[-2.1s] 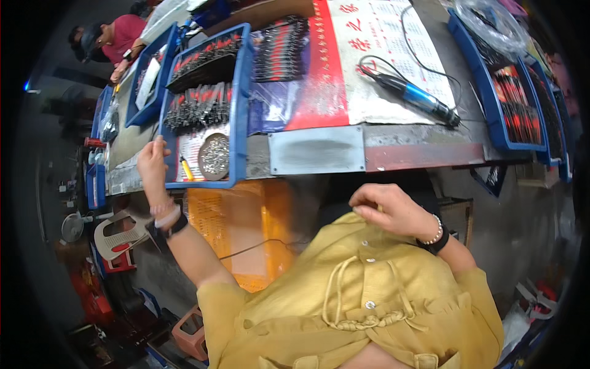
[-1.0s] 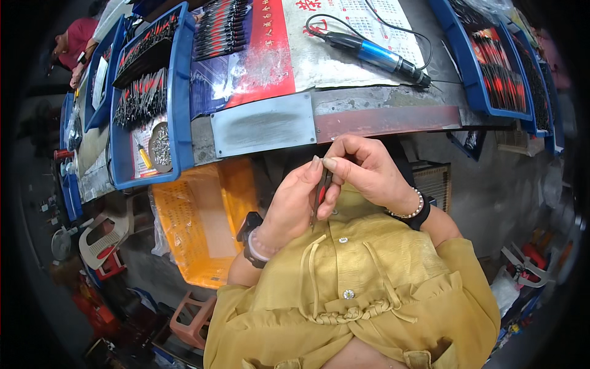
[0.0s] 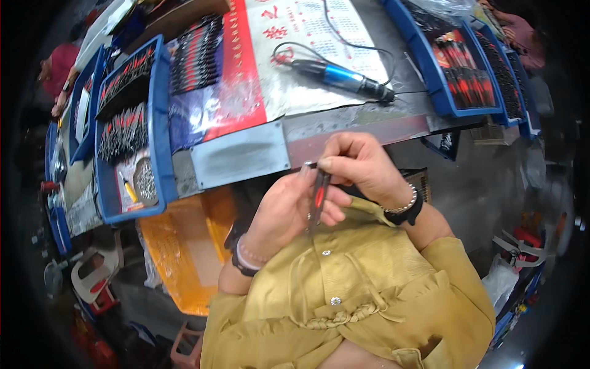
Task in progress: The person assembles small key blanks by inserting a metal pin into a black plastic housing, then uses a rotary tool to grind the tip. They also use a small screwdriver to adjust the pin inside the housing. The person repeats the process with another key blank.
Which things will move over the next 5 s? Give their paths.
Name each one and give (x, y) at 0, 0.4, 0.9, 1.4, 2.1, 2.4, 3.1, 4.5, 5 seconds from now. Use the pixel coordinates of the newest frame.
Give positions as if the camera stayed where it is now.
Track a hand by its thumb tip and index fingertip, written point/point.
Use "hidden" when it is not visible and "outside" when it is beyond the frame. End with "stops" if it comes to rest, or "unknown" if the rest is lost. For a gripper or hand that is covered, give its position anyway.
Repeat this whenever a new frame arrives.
black and red slim metal tool body: (319, 196) (317, 183) (287, 184) (273, 184) (260, 175) (262, 176) (282, 170) (298, 209) (295, 208)
small black plastic housing: hidden hidden hidden hidden hidden hidden (322, 128) (302, 184) (298, 180)
left hand: (304, 166)/(334, 178) (307, 164)/(329, 178) (280, 165)/(300, 180) (265, 169)/(283, 181) (250, 162)/(268, 173) (253, 162)/(272, 173) (271, 157)/(293, 166) (288, 180)/(311, 191) (283, 179)/(305, 188)
right hand: (324, 164)/(329, 169) (323, 156)/(325, 169) (456, 16)/(454, 10) (411, 7)/(410, 1) (434, 8)/(432, 5) (431, 11)/(432, 10) (323, 138)/(316, 116) (297, 157)/(293, 174) (291, 155)/(288, 173)

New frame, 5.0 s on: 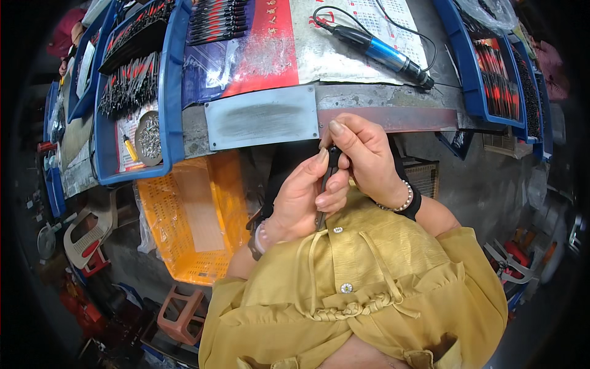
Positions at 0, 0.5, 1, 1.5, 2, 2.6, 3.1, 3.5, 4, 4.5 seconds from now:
black and red slim metal tool body: (326, 184) (312, 171) (283, 132) (287, 135) (262, 139) (268, 150) (287, 145) (292, 146) (302, 149) (300, 155)
small black plastic housing: (335, 154) (314, 141) (284, 98) (286, 105) (258, 109) (269, 125) (288, 119) (293, 120) (305, 131) (303, 127)
left hand: (317, 150)/(340, 163) (300, 139)/(324, 147) (268, 103)/(299, 109) (267, 104)/(296, 109) (244, 115)/(267, 114) (254, 129)/(276, 133) (272, 121)/(298, 125) (276, 127)/(296, 126) (292, 137)/(306, 126) (288, 138)/(309, 126)
right hand: (332, 125)/(323, 144) (307, 111)/(302, 133) (286, 66)/(276, 85) (279, 75)/(278, 91) (299, 59)/(298, 55) (293, 57)/(297, 54) (319, 98)/(318, 95) (309, 133)/(309, 123) (311, 140)/(310, 128) (296, 138)/(293, 133)

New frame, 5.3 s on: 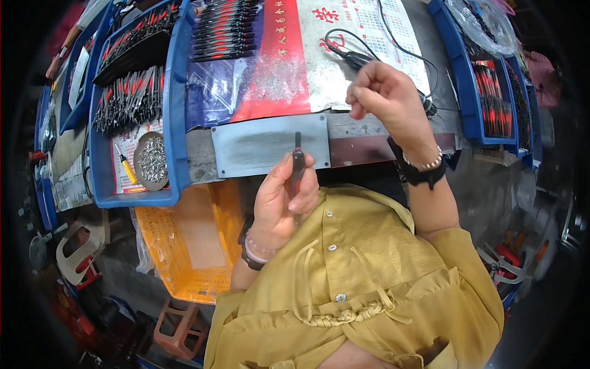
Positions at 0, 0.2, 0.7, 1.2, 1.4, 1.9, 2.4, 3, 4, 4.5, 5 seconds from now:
black and red slim metal tool body: (296, 179) (318, 176) (327, 176) (352, 175) (363, 181) (381, 190) (392, 195) (371, 211) (352, 203) (338, 199) (323, 204)
small black plastic housing: (298, 154) (322, 153) (339, 156) (369, 158) (377, 168) (389, 172) (399, 184) (381, 184) (359, 182) (347, 179) (334, 183)
left hand: (283, 154)/(308, 160) (304, 152)/(329, 158) (334, 151)/(350, 163) (373, 157)/(380, 168) (378, 162)/(388, 173) (378, 170)/(388, 177) (388, 182)/(390, 187) (374, 180)/(386, 186) (343, 174)/(364, 190) (333, 171)/(354, 185) (323, 174)/(343, 178)
right hand: (354, 94)/(357, 94) (374, 131)/(377, 128) (516, 161)/(518, 153) (484, 185)/(484, 182) (448, 186)/(451, 183) (403, 190)/(414, 185) (398, 192)/(400, 173) (381, 165)/(377, 177) (363, 152)/(359, 166) (359, 172)/(347, 163) (353, 183)/(332, 172)

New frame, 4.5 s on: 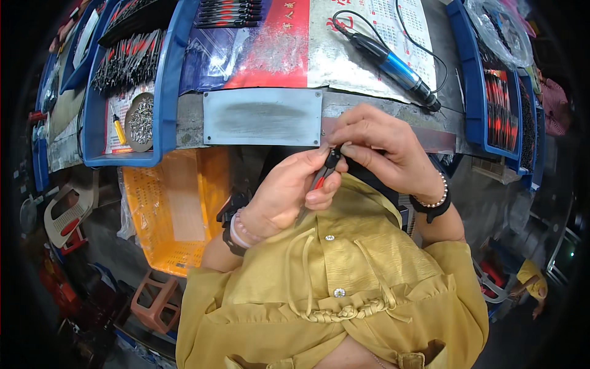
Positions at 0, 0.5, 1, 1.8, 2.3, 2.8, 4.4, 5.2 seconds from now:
black and red slim metal tool body: (322, 178) (305, 180) (275, 77) (265, 56) stops
small black plastic housing: (334, 157) (319, 159) (309, 68) (289, 57) stops
blue and black electric rotary tool: (399, 70) (399, 70) (399, 70) (396, 67) (433, 95) (413, 103) (399, 105) (407, 104)
left hand: (321, 148)/(341, 166) (310, 150)/(331, 157) (193, 97)/(209, 76) (318, 145)/(331, 138) (387, 167)/(392, 152) (384, 183)/(387, 175) (373, 185)/(378, 178) (341, 144)/(344, 131)
right hand: (348, 152)/(336, 139) (340, 163)/(318, 147) (320, 82)/(322, 71) (392, 84)/(403, 59) (428, 86)/(400, 61) (407, 85)/(381, 70) (392, 91)/(370, 78) (402, 91)/(376, 77)

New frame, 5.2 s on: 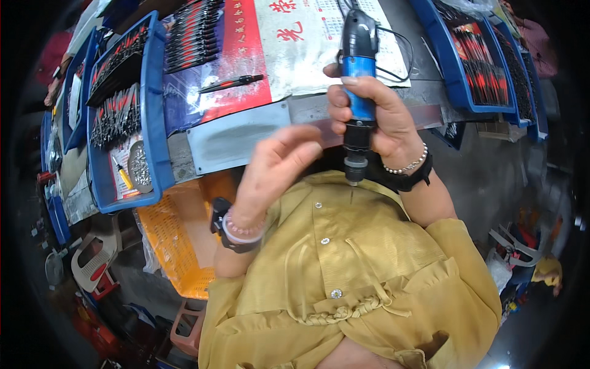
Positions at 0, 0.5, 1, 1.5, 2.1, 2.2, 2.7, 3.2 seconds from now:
black and red slim metal tool body: (229, 84) (242, 71) (314, 167) (319, 173) (322, 158) (322, 158) (321, 158) (317, 166)
small black plastic housing: (249, 79) (249, 68) (318, 158) (320, 149) stops
blue and black electric rotary tool: (359, 90) (400, 98) (419, 147) (348, 136) (400, 145) (388, 167) (351, 142) (344, 132)
left hand: (311, 147)/(313, 134) (248, 80)/(239, 70) (320, 168)/(328, 164) (309, 149)/(329, 160) (321, 158)/(334, 161) (324, 160)/(336, 161) (325, 158)/(335, 168) (309, 150)/(325, 164)
right hand: (350, 79)/(326, 74) (389, 107)/(368, 81) (378, 153)/(392, 105) (329, 152)/(330, 125) (386, 194)/(401, 107) (370, 211)/(398, 135) (329, 169)/(316, 115) (328, 150)/(326, 124)

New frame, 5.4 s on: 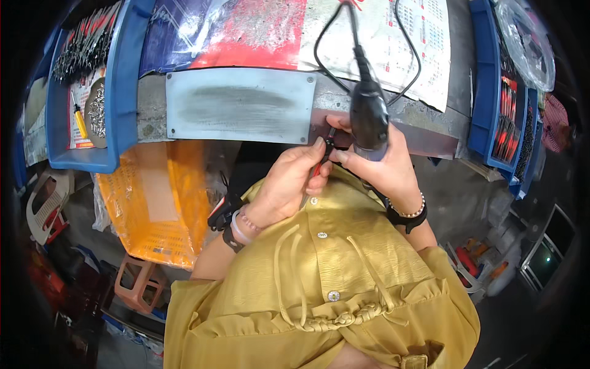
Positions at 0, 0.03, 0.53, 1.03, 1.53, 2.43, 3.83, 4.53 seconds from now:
black and red slim metal tool body: (320, 164) (321, 164) (323, 163) (328, 157) (329, 151) (330, 151) (331, 157) (329, 151)
blue and black electric rotary tool: (370, 138) (368, 137) (369, 136) (378, 139) (427, 252) (403, 205) (396, 210) (452, 180)
left hand: (319, 138)/(328, 163) (319, 138)/(329, 162) (318, 141)/(334, 158) (323, 144)/(338, 159) (335, 155)/(344, 165) (337, 156)/(340, 172) (336, 162)/(335, 181) (338, 155)/(334, 177)
right hand: (342, 153)/(344, 116) (342, 152)/(343, 116) (344, 150)/(344, 119) (346, 155)/(351, 124) (388, 287)/(455, 245) (374, 252)/(410, 179) (341, 230)/(387, 190) (442, 214)/(471, 123)

